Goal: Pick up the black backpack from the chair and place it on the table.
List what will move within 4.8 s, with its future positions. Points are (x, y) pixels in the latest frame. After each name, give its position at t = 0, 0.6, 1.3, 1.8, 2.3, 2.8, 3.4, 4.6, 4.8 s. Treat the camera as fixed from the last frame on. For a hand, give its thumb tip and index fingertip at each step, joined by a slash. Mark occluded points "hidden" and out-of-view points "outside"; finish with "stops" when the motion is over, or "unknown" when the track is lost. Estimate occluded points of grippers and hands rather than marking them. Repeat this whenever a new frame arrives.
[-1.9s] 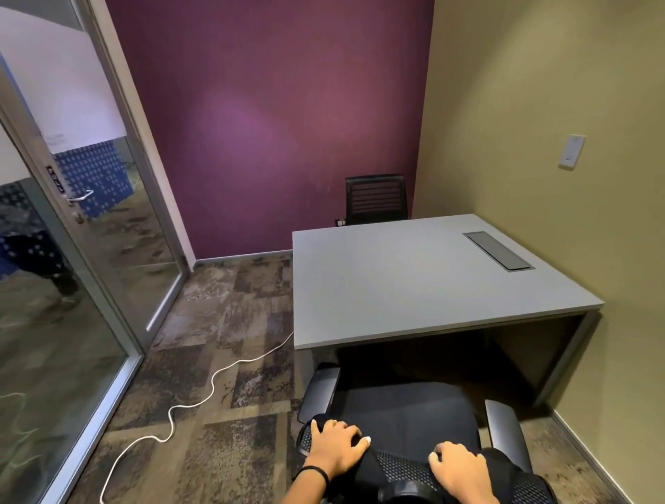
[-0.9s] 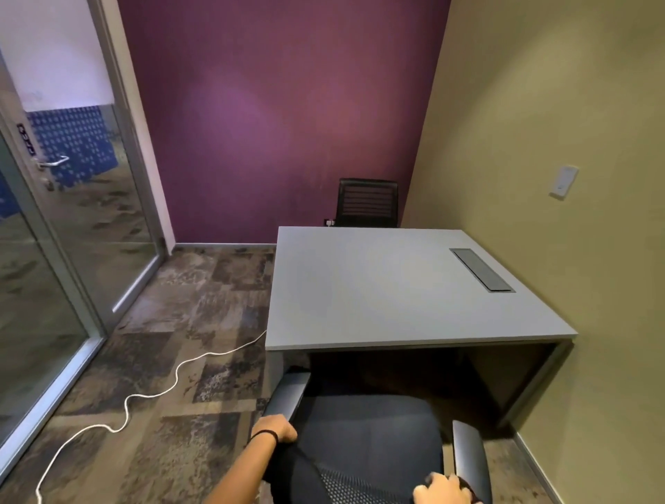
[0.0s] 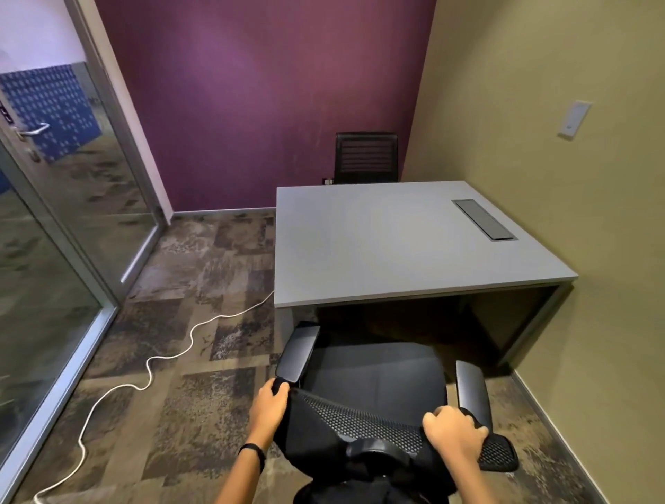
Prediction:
black backpack: (374, 480) outside outside outside outside outside outside (632, 276) (612, 249)
left hand: (284, 384)/(285, 382) (273, 408)/(278, 405) outside/(413, 495) outside/(405, 464) (395, 498)/(399, 481) outside outside (618, 259)/(603, 231) (572, 226)/(584, 216)
right hand: (434, 416)/(435, 424) (437, 412)/(439, 424) (440, 415)/(441, 425) (440, 416)/(439, 422) (442, 417)/(439, 423) (517, 418)/(516, 432) outside/(618, 499) (661, 246)/(661, 233) (636, 213)/(638, 201)

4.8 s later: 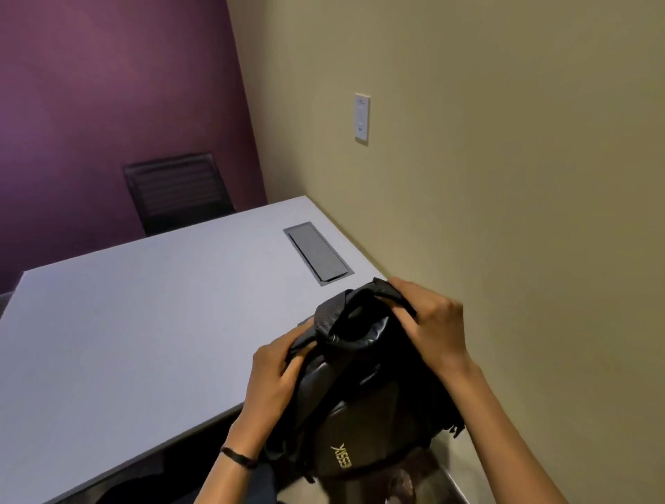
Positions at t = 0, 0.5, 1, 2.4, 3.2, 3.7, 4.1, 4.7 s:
black backpack: (359, 395) (359, 293) (348, 268) (346, 271) (353, 267) (354, 269) (353, 266) (349, 254)
left hand: (308, 343)/(321, 323) (313, 201)/(323, 188) (318, 176)/(325, 172) (337, 231)/(298, 221) (349, 222)/(321, 204) (347, 227)/(322, 206) (343, 232)/(321, 209) (370, 244)/(364, 235)
right hand: (390, 306)/(390, 281) (381, 187)/(381, 186) (379, 120)/(376, 130) (380, 188)/(374, 175) (391, 197)/(390, 179) (392, 198)/(393, 179) (392, 198)/(394, 181) (385, 214)/(394, 199)

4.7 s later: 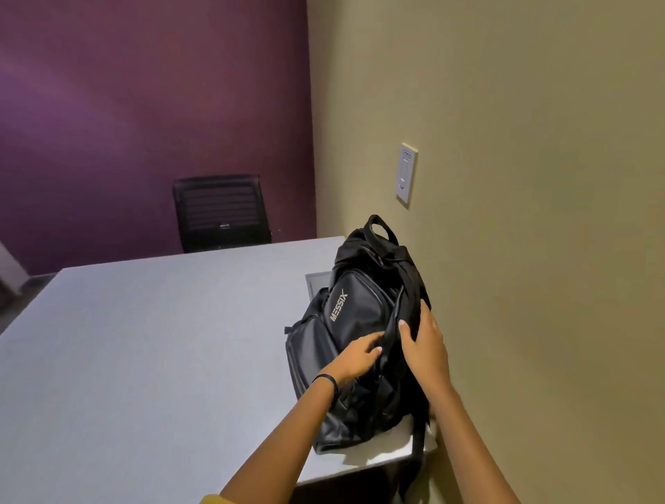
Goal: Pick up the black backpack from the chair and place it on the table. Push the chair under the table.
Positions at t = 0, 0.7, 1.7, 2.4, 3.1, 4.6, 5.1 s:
left hand: (379, 349)/(377, 329) outside unknown
right hand: (403, 319)/(422, 298) (333, 495)/(314, 481) unknown

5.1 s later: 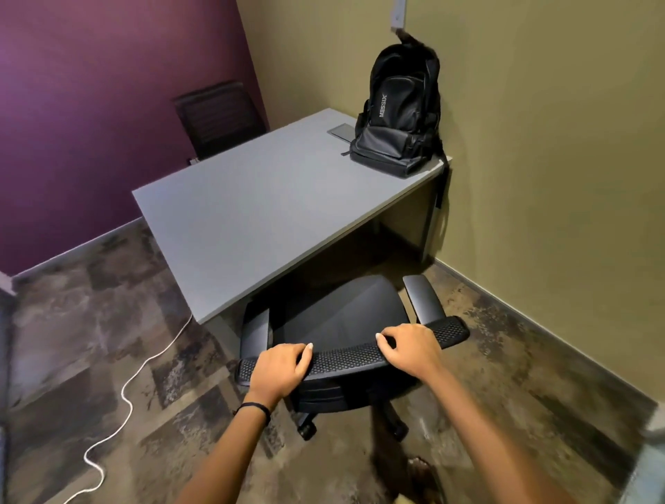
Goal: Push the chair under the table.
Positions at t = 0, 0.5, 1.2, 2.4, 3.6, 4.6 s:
black mesh office chair: (343, 348) (361, 310) (384, 264) (370, 222) (372, 209) (374, 212)
left hand: (310, 343)/(296, 364) (331, 306)/(322, 327) (355, 256)/(350, 278) (338, 212)/(338, 228) (342, 197)/(339, 219) (344, 208)/(347, 221)
right hand: (378, 333)/(384, 339) (391, 289)/(399, 300) (398, 236)/(404, 246) (377, 195)/(377, 200) (376, 186)/(378, 196) (372, 193)/(377, 202)

